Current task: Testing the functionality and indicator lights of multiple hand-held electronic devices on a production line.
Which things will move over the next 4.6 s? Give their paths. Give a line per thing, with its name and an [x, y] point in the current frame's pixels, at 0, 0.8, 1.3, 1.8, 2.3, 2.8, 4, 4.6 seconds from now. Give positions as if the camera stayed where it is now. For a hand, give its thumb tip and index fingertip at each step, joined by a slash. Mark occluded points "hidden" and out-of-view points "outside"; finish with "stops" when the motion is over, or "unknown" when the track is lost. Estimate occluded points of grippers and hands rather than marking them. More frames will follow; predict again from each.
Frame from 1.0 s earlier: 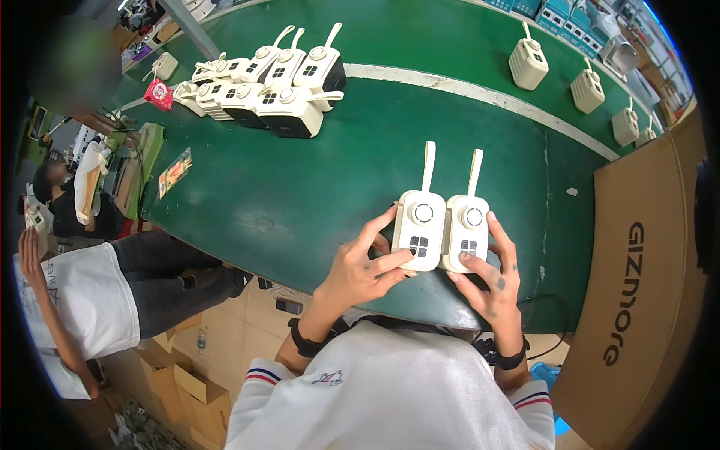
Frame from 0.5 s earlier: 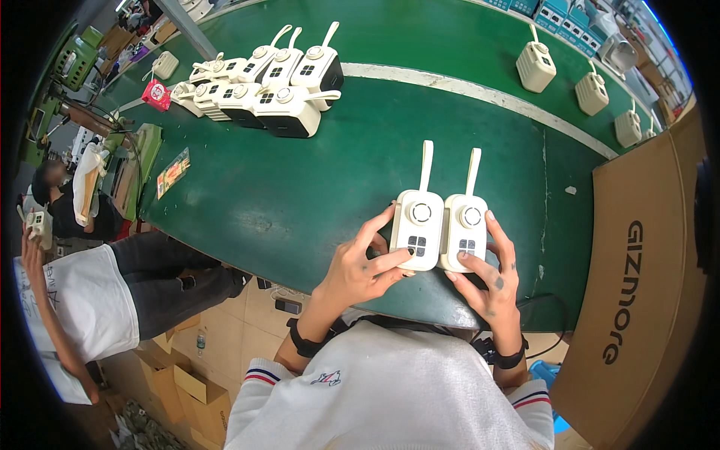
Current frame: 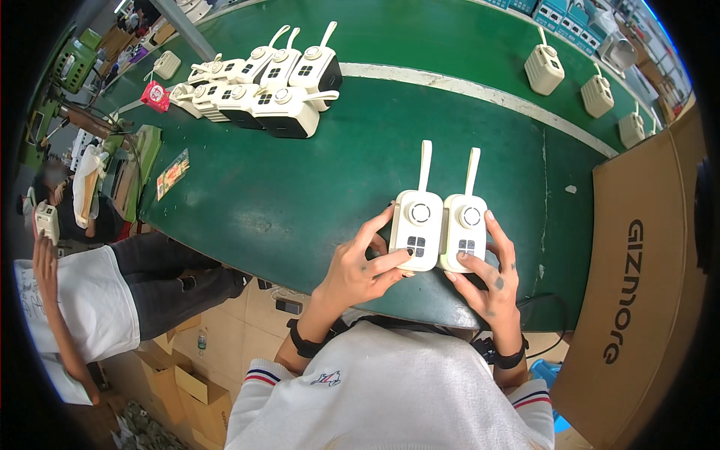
black cable: [551, 296] [551, 296] [551, 296] [488, 406] outside outside [530, 395] [502, 355]
left hand: [404, 270]/[408, 252] [403, 265]/[403, 245] [456, 376]/[485, 358] [496, 406]/[513, 396] [430, 373]/[440, 364] [415, 360]/[424, 347] [494, 398]/[509, 391] [512, 367]/[506, 371]

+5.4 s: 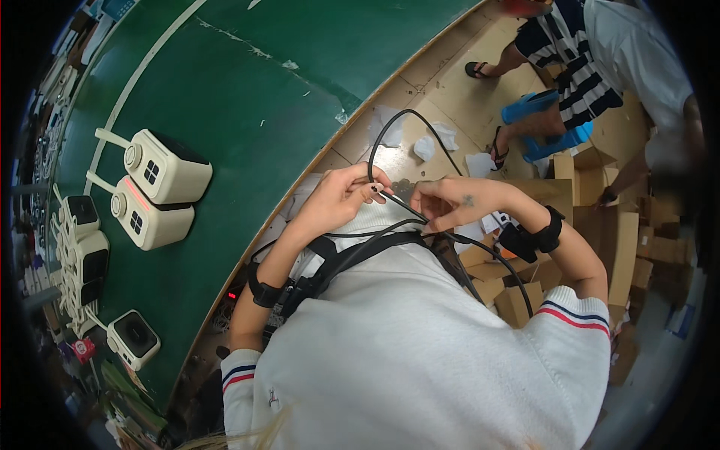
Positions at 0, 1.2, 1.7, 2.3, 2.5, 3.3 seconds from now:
black cable: [385, 193] [409, 218] [382, 233] [370, 231] [372, 229] [376, 211]
left hand: [375, 185]/[384, 185] [356, 258]/[356, 245] [357, 255]/[357, 239] [349, 243]/[351, 240] [354, 241]/[362, 239] [362, 208]/[362, 204]
right hand: [428, 234]/[425, 220] [389, 198]/[426, 227] [380, 264]/[411, 247] [379, 261]/[405, 245] [378, 261]/[401, 243] [397, 223]/[416, 215]

